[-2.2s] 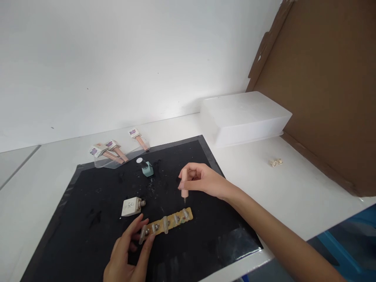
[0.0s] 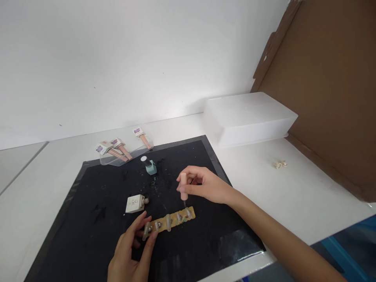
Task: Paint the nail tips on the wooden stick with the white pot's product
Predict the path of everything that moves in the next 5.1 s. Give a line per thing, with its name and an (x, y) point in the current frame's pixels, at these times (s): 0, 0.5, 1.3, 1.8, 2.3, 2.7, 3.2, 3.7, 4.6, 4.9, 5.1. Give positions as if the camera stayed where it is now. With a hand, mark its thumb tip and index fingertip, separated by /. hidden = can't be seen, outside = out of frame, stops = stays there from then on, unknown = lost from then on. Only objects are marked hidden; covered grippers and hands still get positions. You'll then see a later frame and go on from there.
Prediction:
pink-handled nail polish brush: (184, 189) (185, 196) (182, 189) (183, 196) (181, 187) (181, 193) (180, 195) (181, 200) stops
right hand: (178, 191)/(185, 190) (177, 194)/(185, 192) (176, 191)/(183, 192) (175, 194)/(182, 192) (176, 190)/(179, 192) (174, 194)/(179, 195) (175, 198)/(182, 201) (173, 201)/(178, 202) stops

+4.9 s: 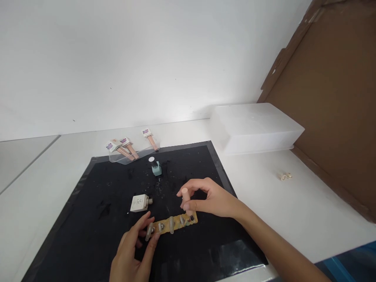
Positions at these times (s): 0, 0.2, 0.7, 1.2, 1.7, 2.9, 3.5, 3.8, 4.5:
pink-handled nail polish brush: (187, 204) (188, 202) (186, 200) (185, 204) (185, 206) (185, 203) (185, 192) (183, 192) (181, 193)
left hand: (158, 230)/(149, 213) (156, 232)/(148, 214) (156, 232)/(148, 214) (156, 231)/(148, 213) (153, 233)/(147, 214) (152, 233)/(148, 214) (152, 234)/(148, 214) stops
right hand: (182, 204)/(182, 203) (183, 202)/(184, 204) (181, 204)/(182, 205) (180, 206)/(178, 203) (177, 207)/(181, 209) (179, 194)/(175, 193) (180, 188)/(177, 188) (180, 190)/(177, 190) (178, 194)/(175, 191)

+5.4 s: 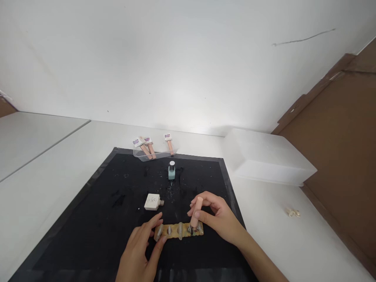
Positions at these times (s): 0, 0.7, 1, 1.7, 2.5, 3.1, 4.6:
pink-handled nail polish brush: (196, 214) (190, 213) (189, 220) (190, 221) (191, 214) (193, 214) (187, 224)
right hand: (194, 207)/(193, 205) (188, 216)/(184, 214) (187, 219)/(185, 222) (187, 218)/(185, 226) (188, 214)/(186, 220) (189, 216)/(186, 214) (184, 225)/(177, 216)

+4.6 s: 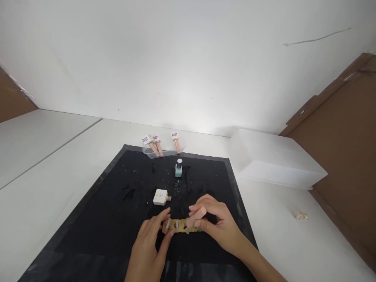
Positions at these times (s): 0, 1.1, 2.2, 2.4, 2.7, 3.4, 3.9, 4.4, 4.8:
pink-handled nail polish brush: (196, 218) (198, 211) (199, 205) (199, 213) stops
right hand: (193, 218)/(186, 210) (196, 209)/(192, 213) (197, 205)/(193, 213) (196, 209)/(194, 218) (196, 209)/(194, 215) (193, 211)/(190, 219) (193, 211)/(190, 217) (194, 211)/(191, 218) (195, 212)/(191, 221)

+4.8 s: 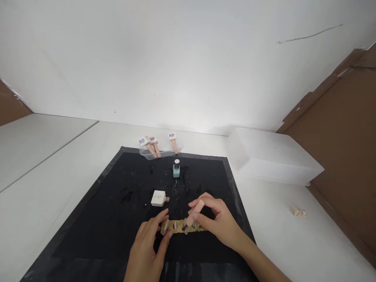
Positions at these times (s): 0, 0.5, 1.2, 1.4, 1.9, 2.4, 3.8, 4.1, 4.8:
right hand: (192, 213)/(188, 222) (202, 221)/(187, 218) (203, 219)/(188, 219) (204, 220)/(188, 221) (198, 219)/(193, 224) (196, 210)/(194, 218) (192, 214)/(188, 214) (193, 215)/(188, 214) (193, 215)/(187, 210)

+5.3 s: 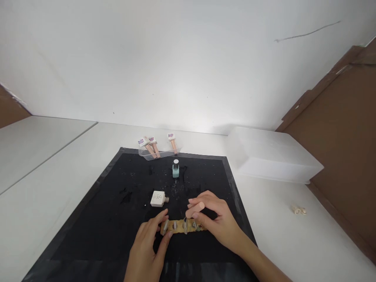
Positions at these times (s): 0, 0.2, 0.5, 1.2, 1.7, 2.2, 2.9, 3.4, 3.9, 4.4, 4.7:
pink-handled nail polish brush: (194, 211) (196, 216) (197, 210) (197, 214) (196, 207) (197, 214) (200, 207) (202, 208) (199, 212) (200, 205) (200, 205)
right hand: (193, 212)/(186, 210) (193, 213)/(189, 218) (195, 209)/(190, 210) (194, 209)/(190, 216) (195, 207)/(190, 210) (194, 209)/(191, 218) (196, 204)/(193, 212) (198, 202)/(199, 217) (197, 205)/(198, 218) (197, 204)/(197, 216) (197, 202)/(197, 214)

